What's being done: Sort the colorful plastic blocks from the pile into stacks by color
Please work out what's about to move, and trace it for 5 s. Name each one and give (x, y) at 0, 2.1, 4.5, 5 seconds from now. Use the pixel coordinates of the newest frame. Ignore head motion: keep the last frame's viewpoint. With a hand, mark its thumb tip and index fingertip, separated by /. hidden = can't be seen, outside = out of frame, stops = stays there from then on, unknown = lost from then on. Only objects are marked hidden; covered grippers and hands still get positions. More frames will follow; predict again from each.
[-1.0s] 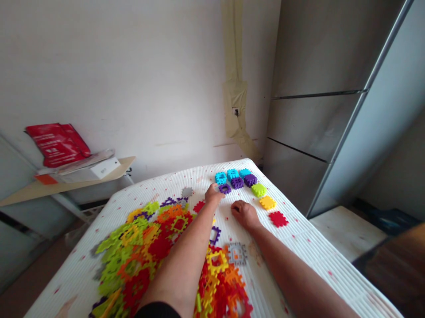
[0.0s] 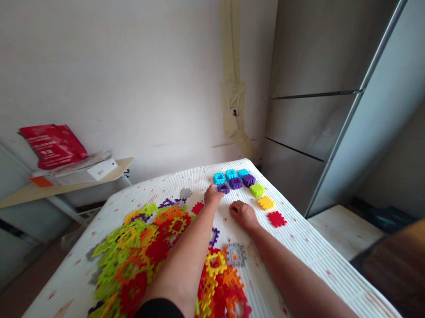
purple square frame block: (213, 236) (219, 219) (221, 187) (220, 187)
left hand: (220, 188)/(217, 187) (52, 316)/(55, 309) unknown
right hand: (233, 210)/(230, 212) (226, 218)/(224, 219) (219, 191)/(226, 185) (219, 193)/(225, 185)

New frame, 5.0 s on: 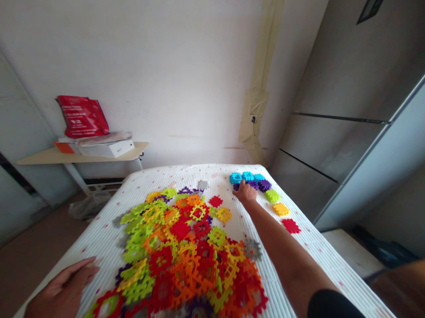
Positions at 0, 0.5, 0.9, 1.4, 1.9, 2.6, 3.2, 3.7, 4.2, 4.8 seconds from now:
purple triangle block: (185, 190) (185, 190) (185, 190) (185, 190) (185, 190) (201, 186) (216, 183) (225, 189) stops
right hand: (235, 191)/(242, 185) (236, 191)/(242, 186) (236, 193)/(243, 185) (249, 215)/(250, 218) stops

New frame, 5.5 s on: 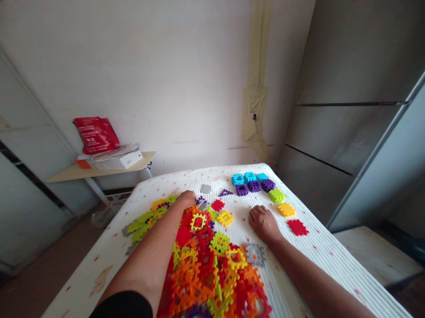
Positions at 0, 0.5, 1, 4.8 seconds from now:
purple triangle block: (201, 200) (199, 195) (201, 209) (221, 193)
left hand: (198, 203)/(196, 200) (195, 201)/(192, 198) (194, 209)/(193, 210) (79, 292)/(77, 292)
right hand: (251, 216)/(252, 220) (251, 215)/(252, 219) (251, 216)/(250, 219) (227, 193)/(226, 192)

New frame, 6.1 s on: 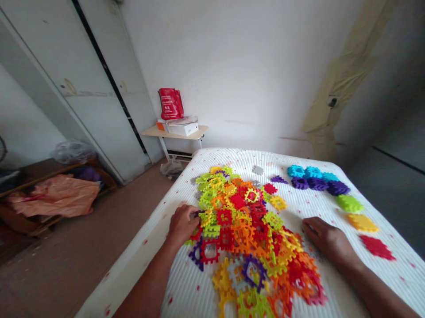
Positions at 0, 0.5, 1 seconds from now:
purple triangle block: (197, 214) (199, 209) (211, 207)
left hand: (196, 219)/(199, 214) (194, 210)/(193, 208) (201, 214)/(202, 212)

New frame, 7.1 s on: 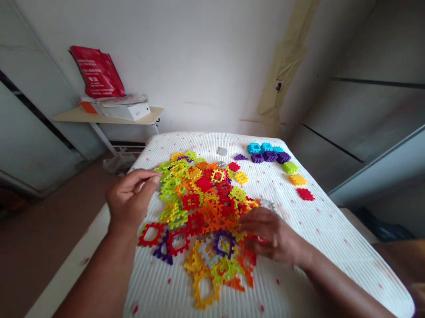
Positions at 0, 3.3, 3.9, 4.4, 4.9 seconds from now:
small purple block: hidden (224, 185) (224, 185) (225, 179) (254, 173)
left hand: (154, 180)/(154, 178) (139, 193)/(136, 192) (141, 193)/(139, 192) stops
right hand: (249, 241)/(240, 233) (247, 168)/(242, 165) (225, 181)/(226, 177) (228, 180)/(226, 175) (262, 174)/(257, 173)

